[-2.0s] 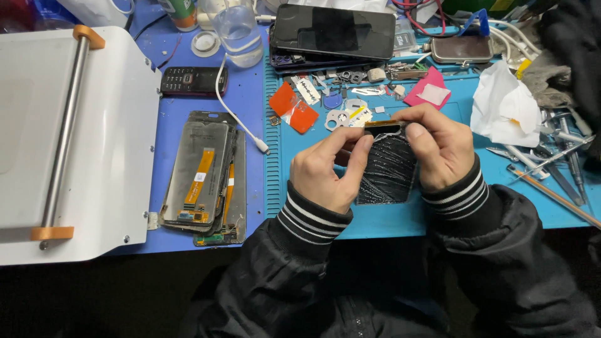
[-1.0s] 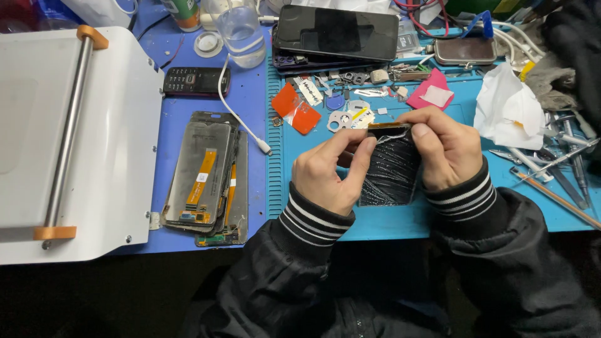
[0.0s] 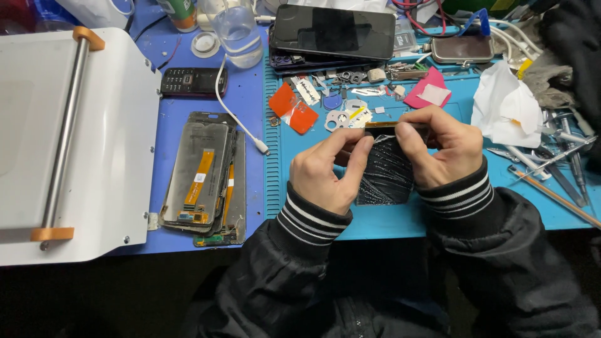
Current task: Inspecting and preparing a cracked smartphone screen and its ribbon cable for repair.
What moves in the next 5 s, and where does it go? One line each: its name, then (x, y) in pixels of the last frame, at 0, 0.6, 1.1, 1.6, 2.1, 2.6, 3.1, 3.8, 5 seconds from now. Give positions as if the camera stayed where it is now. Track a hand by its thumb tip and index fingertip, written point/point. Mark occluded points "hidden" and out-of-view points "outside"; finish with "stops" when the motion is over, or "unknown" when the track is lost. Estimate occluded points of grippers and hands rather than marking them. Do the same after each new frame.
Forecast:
right hand: (402, 121)/(397, 126) (404, 121)/(403, 121) (413, 113)/(403, 116) (418, 119)/(406, 124) (411, 119)/(402, 128) (413, 120)/(402, 122) (406, 124)/(406, 125) (408, 123)/(406, 128) (414, 128)/(406, 126)

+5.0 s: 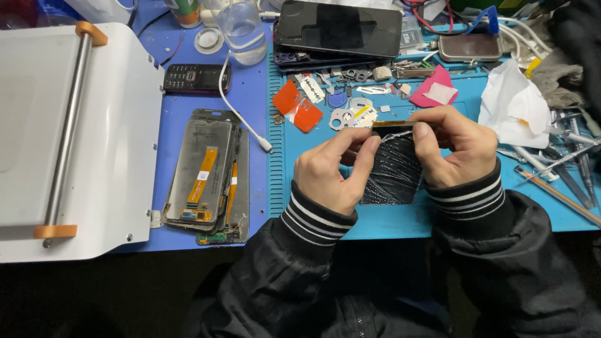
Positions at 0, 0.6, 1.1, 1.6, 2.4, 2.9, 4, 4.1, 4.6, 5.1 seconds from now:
right hand: (420, 126)/(412, 123) (427, 127)/(412, 124) (425, 125)/(411, 122) (426, 118)/(409, 123) (438, 121)/(420, 124) (436, 120)/(421, 120) (418, 119)/(417, 123) (422, 119)/(414, 123) (414, 121)/(414, 124) (407, 124)/(414, 128)

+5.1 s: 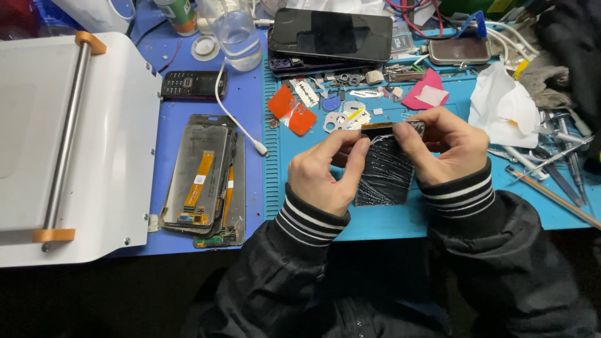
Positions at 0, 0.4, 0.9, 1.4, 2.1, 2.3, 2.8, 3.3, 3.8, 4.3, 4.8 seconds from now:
right hand: (399, 127)/(405, 130) (411, 132)/(409, 129) (403, 136)/(404, 122) (406, 134)/(405, 126) (423, 120)/(414, 123) (405, 119)/(410, 123) (414, 116)/(414, 125) (429, 117)/(417, 126) (424, 115)/(411, 124) (420, 114)/(407, 133) (424, 113)/(412, 138)

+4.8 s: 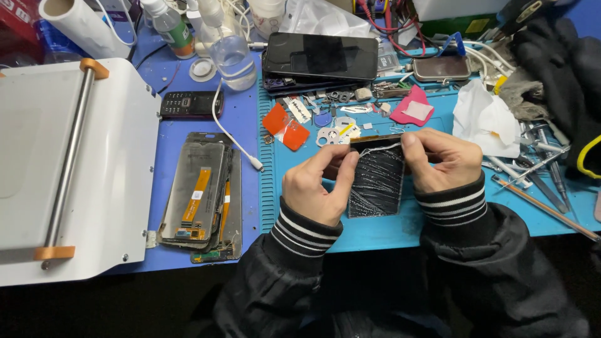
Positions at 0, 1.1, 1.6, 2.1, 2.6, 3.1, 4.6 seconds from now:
right hand: (409, 128)/(399, 151) (410, 132)/(402, 154) (407, 129)/(401, 145) (408, 131)/(401, 150) (401, 133)/(399, 141) (413, 130)/(404, 148) (409, 133)/(406, 137)

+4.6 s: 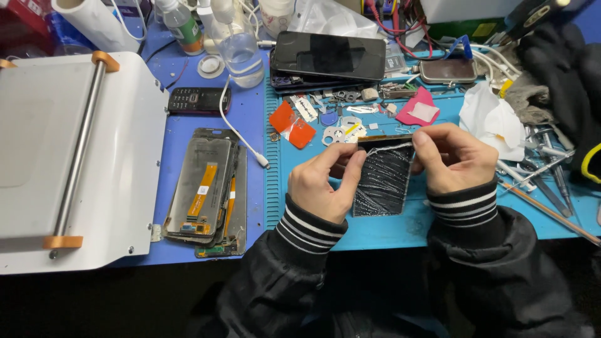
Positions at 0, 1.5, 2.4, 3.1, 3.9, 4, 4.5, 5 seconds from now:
right hand: (417, 134)/(414, 137) (417, 138)/(410, 143) (422, 143)/(412, 144) (408, 154)/(402, 142) (425, 142)/(408, 149) (424, 139)/(410, 148) (424, 138)/(413, 147) (433, 137)/(414, 147)

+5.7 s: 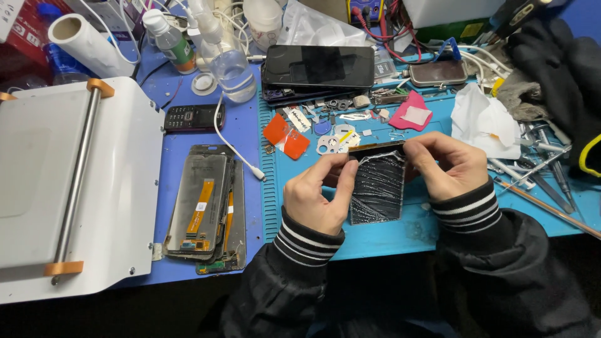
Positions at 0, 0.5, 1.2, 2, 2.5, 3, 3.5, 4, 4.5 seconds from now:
right hand: (412, 143)/(402, 150) (404, 143)/(409, 143) (420, 140)/(418, 153) (399, 153)/(389, 155) (402, 153)/(395, 154) (395, 156)/(391, 156) (397, 153)/(392, 158) (396, 150)/(391, 162) (394, 152)/(392, 168)

